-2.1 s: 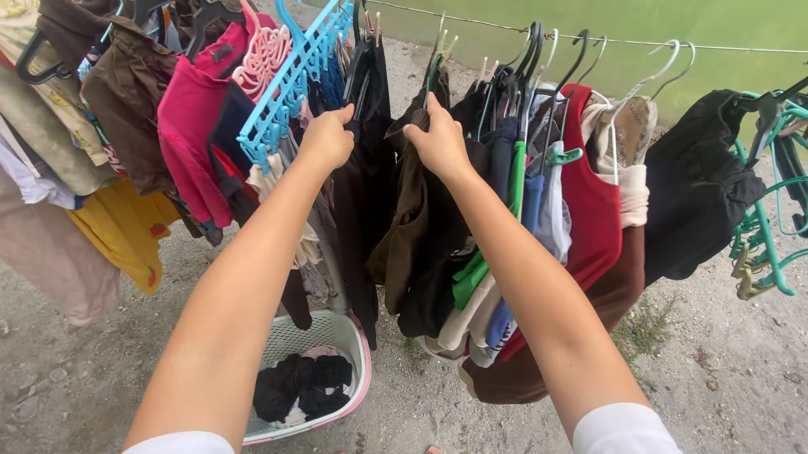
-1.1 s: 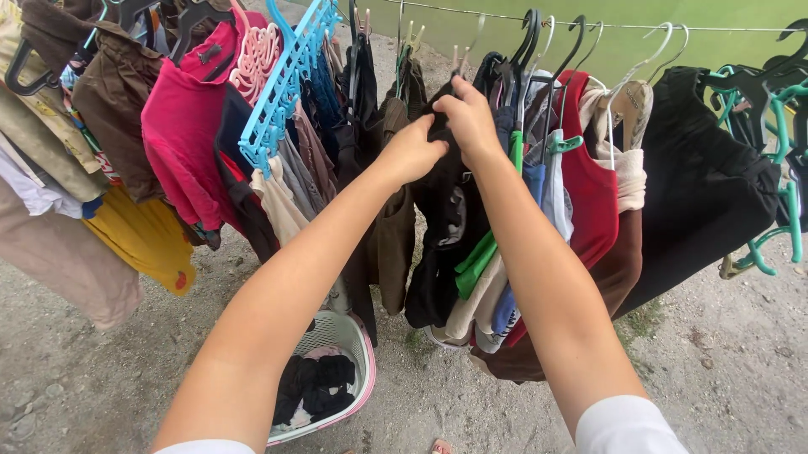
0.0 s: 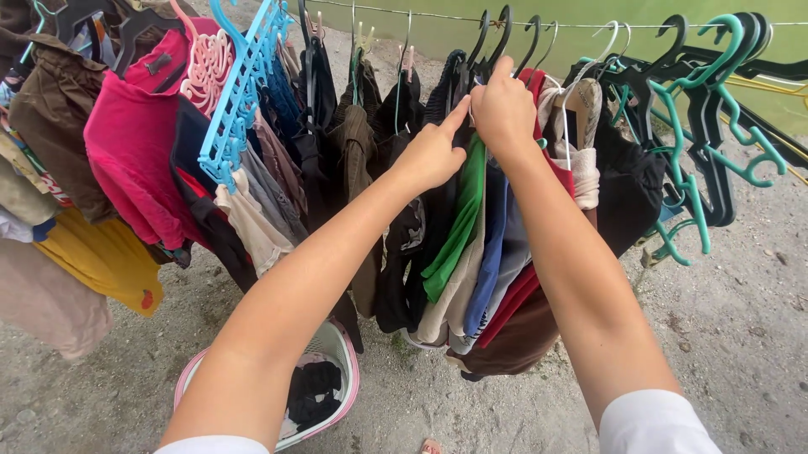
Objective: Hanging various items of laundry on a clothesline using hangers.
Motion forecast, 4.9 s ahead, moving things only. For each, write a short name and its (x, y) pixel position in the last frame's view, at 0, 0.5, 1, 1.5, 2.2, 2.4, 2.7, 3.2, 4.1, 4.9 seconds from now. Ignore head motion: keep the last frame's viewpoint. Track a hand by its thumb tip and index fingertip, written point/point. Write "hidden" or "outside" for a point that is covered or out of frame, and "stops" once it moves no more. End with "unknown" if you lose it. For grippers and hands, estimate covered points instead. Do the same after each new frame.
green and beige garment on hanger: (463, 221) (471, 219) (514, 227) (495, 247) (516, 264) (516, 264) (516, 264) (516, 264) (505, 267) (538, 263)
blue garment on hanger: (490, 246) (498, 250) (542, 257) (535, 259) (513, 273) (513, 273) (522, 271) (516, 275) (534, 275) (529, 268)
gray printed shorts on hanger: (511, 246) (518, 243) (557, 250) (555, 252) (524, 249) (517, 253) (521, 254) (512, 256) (535, 257) (532, 255)
red top on white hanger: (520, 290) (523, 290) (547, 298) (562, 278) (547, 250) (539, 248) (550, 249) (537, 257) (562, 258) (561, 257)
brown and cream top on hanger: (537, 315) (536, 318) (550, 331) (566, 323) (564, 294) (564, 294) (593, 289) (723, 349) stops
black garment on black hanger: (625, 189) (625, 189) (625, 189) (625, 189) (633, 211) (625, 223) (636, 207) stops
bunch of empty plastic hangers: (701, 126) (701, 126) (701, 126) (701, 126) (723, 143) (717, 137) (685, 144) stops
left hand: (457, 154)/(464, 93) (461, 159)/(461, 107) (442, 159)/(454, 105) (513, 169)/(517, 135) (562, 136)/(516, 101) (563, 141)/(514, 103) (554, 137)/(540, 141) (538, 117)/(542, 119) (516, 115)/(526, 122) (523, 121)/(524, 131)
right hand: (483, 90)/(503, 79) (490, 94)/(508, 80) (544, 95)/(560, 86) (535, 97)/(530, 80) (630, 81)/(629, 68) (612, 113)/(609, 110) (570, 131)/(573, 129) (545, 132)/(537, 112) (536, 134)/(530, 121) (542, 120)/(543, 114)

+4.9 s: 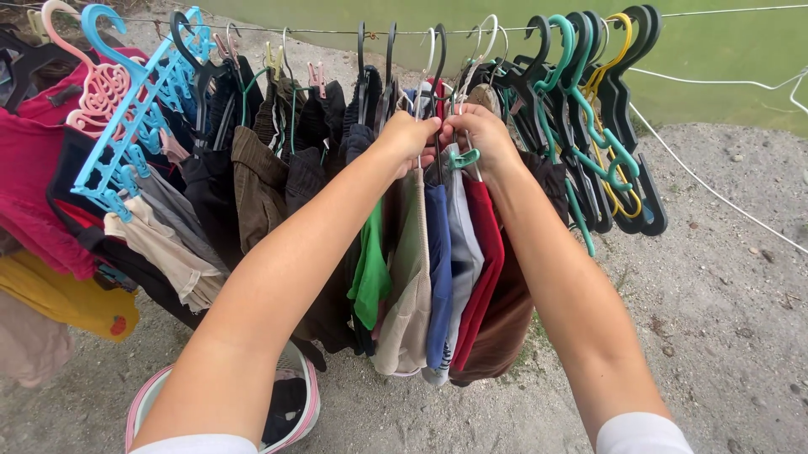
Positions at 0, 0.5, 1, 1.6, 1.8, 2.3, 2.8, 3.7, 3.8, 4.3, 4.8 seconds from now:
green and beige garment on hanger: (371, 259) (414, 206) stops
blue garment on hanger: (438, 265) (426, 266) (419, 271) (437, 215) stops
gray printed shorts on hanger: (462, 252) (461, 271) (445, 315) (429, 361) (414, 374) (370, 383) (300, 380) (283, 373) (288, 367) (301, 328) (328, 325)
red top on white hanger: (485, 252) (498, 270) (468, 321) (449, 408) (433, 422) (393, 390) (343, 401) (295, 446) (298, 444) (322, 402) (340, 389)
black garment on black hanger: (549, 189) (549, 189) (549, 189) (549, 189) (549, 189) (500, 213) (498, 185) (498, 194) stops
bunch of empty plastic hangers: (593, 126) (593, 126) (593, 126) (593, 126) (593, 126) (593, 126) (565, 133) (557, 145) (560, 146) (551, 178) (551, 178)
left hand: (439, 119)/(442, 129) (436, 122)/(432, 136) (435, 137)/(410, 116) (486, 229)/(470, 218) (477, 211)/(463, 213) (431, 216)/(431, 225) (422, 234)/(419, 251) (435, 338)/(424, 349) (435, 339)/(427, 347) (380, 277)/(387, 292) (409, 281)/(421, 302)
right hand: (452, 116)/(453, 111) (472, 123)/(469, 132) (460, 196)/(456, 202) (445, 240)/(435, 243) (433, 245)/(418, 244) (513, 143)/(515, 121) (512, 102)/(508, 103) (500, 115)/(522, 90) (501, 118)/(521, 93) (427, 284)/(427, 276) (449, 311)/(445, 304)

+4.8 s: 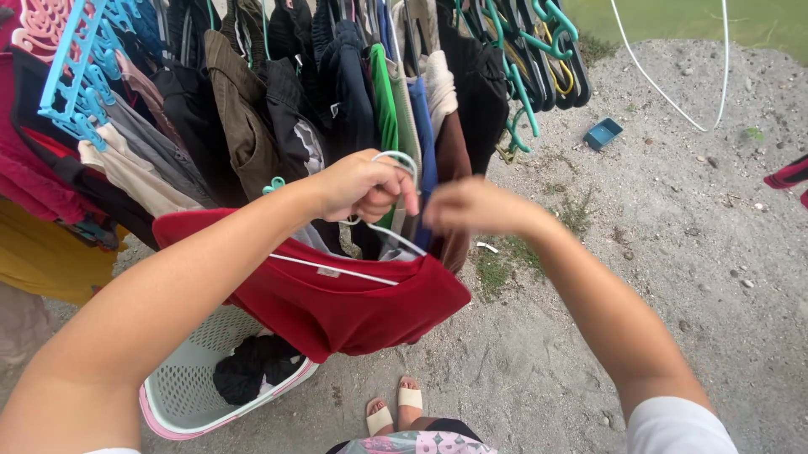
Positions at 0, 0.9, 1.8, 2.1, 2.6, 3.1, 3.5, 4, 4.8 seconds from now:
gray printed shorts on hanger: (316, 237) (421, 243) (533, 263) (590, 205) (620, 129) (604, 157) (596, 147) (592, 156) (580, 179)
red top on white hanger: (335, 296) (441, 306) (609, 263) (697, 182) (728, 137) (694, 161) (667, 142) (662, 135) (716, 142)
bunch of empty plastic hangers: (537, 63) (574, 38) (604, 61) (712, 36) (752, 28) stops
left hand: (393, 189)/(407, 208) (506, 116)/(540, 114) (588, 37)/(588, 43) outside outside outside outside outside (603, 16)/(601, 5)
right hand: (434, 221)/(429, 218) outside outside outside outside outside outside outside outside

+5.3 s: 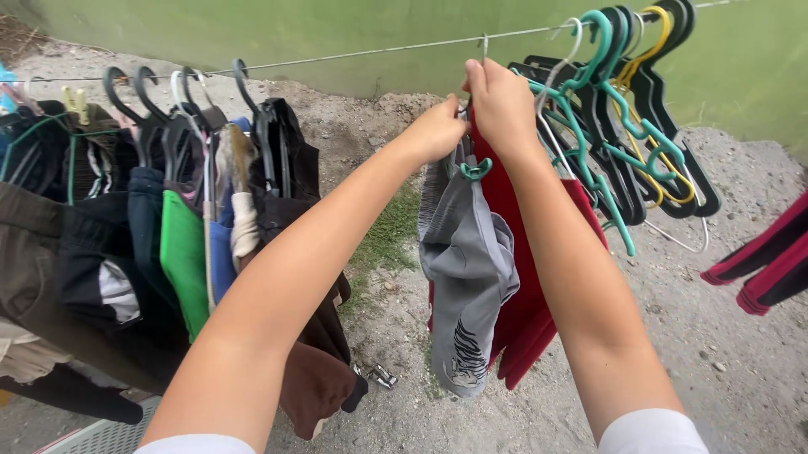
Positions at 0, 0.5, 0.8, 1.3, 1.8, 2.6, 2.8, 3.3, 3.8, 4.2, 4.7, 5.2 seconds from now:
gray printed shorts on hanger: (467, 265) (424, 230) (429, 236) (442, 240) (448, 238) (399, 226) stops
black garment on black hanger: (293, 195) (295, 241) (296, 244) (357, 233) (399, 235) (373, 225) (373, 223) (373, 223) (367, 230) (359, 225) (362, 225) (371, 230)
bunch of empty plastic hangers: (625, 126) (625, 126) (625, 126) (625, 126) (625, 126) (625, 126) (582, 132) (580, 129) (566, 127) (565, 128) (556, 125) (552, 124)
left hand: (467, 123)/(461, 107) (289, 142)/(271, 113) (284, 112)/(245, 80) (367, 81)/(355, 63) (425, 78)/(424, 63) (445, 90)/(432, 79) (440, 88)/(432, 80) (434, 96)/(423, 82) (424, 97)/(422, 84) (427, 95)/(426, 84) (435, 101)/(427, 83) (437, 103)/(428, 85)
right hand: (471, 61)/(470, 81) (481, 55)/(475, 81) (482, 55)/(477, 80) (478, 74)/(480, 79) (471, 88)/(474, 85) (609, 96)/(593, 80) (590, 105)/(574, 84) (541, 105)/(542, 107) (551, 89)/(543, 99) (532, 97)/(526, 111) (531, 108)/(524, 102) (531, 93)/(522, 98)

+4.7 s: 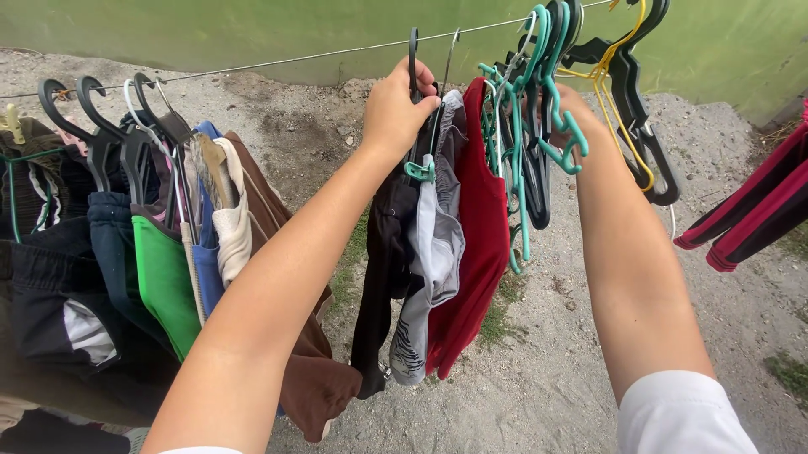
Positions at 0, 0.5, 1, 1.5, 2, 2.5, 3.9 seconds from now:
black garment on black hanger: (388, 246) (398, 250) (396, 245) (394, 240) (402, 247) (401, 246) (361, 264)
bunch of empty plastic hangers: (555, 113) (552, 114) (545, 112) (546, 116) (545, 118) (535, 115) (523, 146)
left hand: (436, 100)/(427, 82) (438, 101)/(428, 84) (439, 102)/(428, 83) (439, 101)/(428, 83) (439, 103)/(429, 84) (438, 99)/(428, 81) (421, 75)/(426, 78)
right hand: (529, 98)/(520, 91) (529, 82)/(520, 89) (522, 94)/(523, 75) (520, 78)/(508, 92) (520, 97)/(525, 90) (520, 106)/(537, 86) (467, 29)/(466, 8)

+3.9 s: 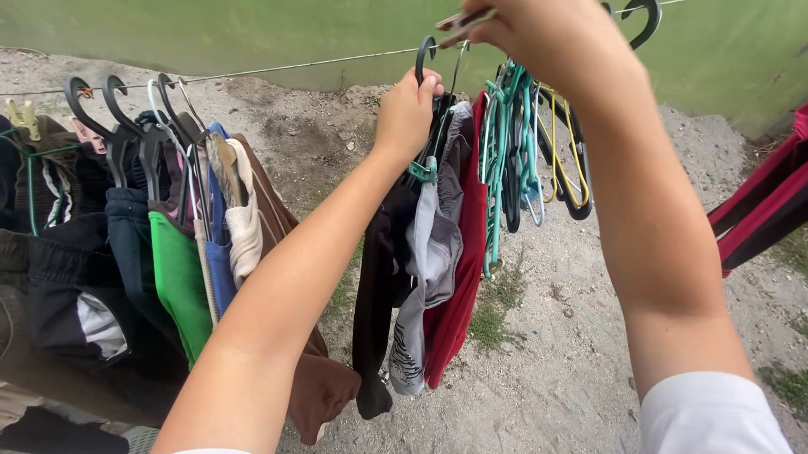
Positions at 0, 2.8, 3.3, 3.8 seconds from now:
gray printed shorts on hanger: (429, 252) (416, 273) (431, 256) (466, 233)
red top on white hanger: (465, 246) (463, 260) (498, 248) (516, 240)
black garment on black hanger: (385, 252) (364, 232) stops
bunch of empty plastic hangers: (530, 145) (558, 148) (586, 141) (604, 142)
pink clothespin: (462, 25) (425, 28) stops
left hand: (429, 76)/(434, 80) (485, 147)/(481, 149) (448, 127)/(449, 128) (463, 125)/(467, 120)
right hand: (477, 33)/(477, 12) (528, 62)/(555, 34) (563, 49)/(599, 24) (578, 53)/(615, 24)

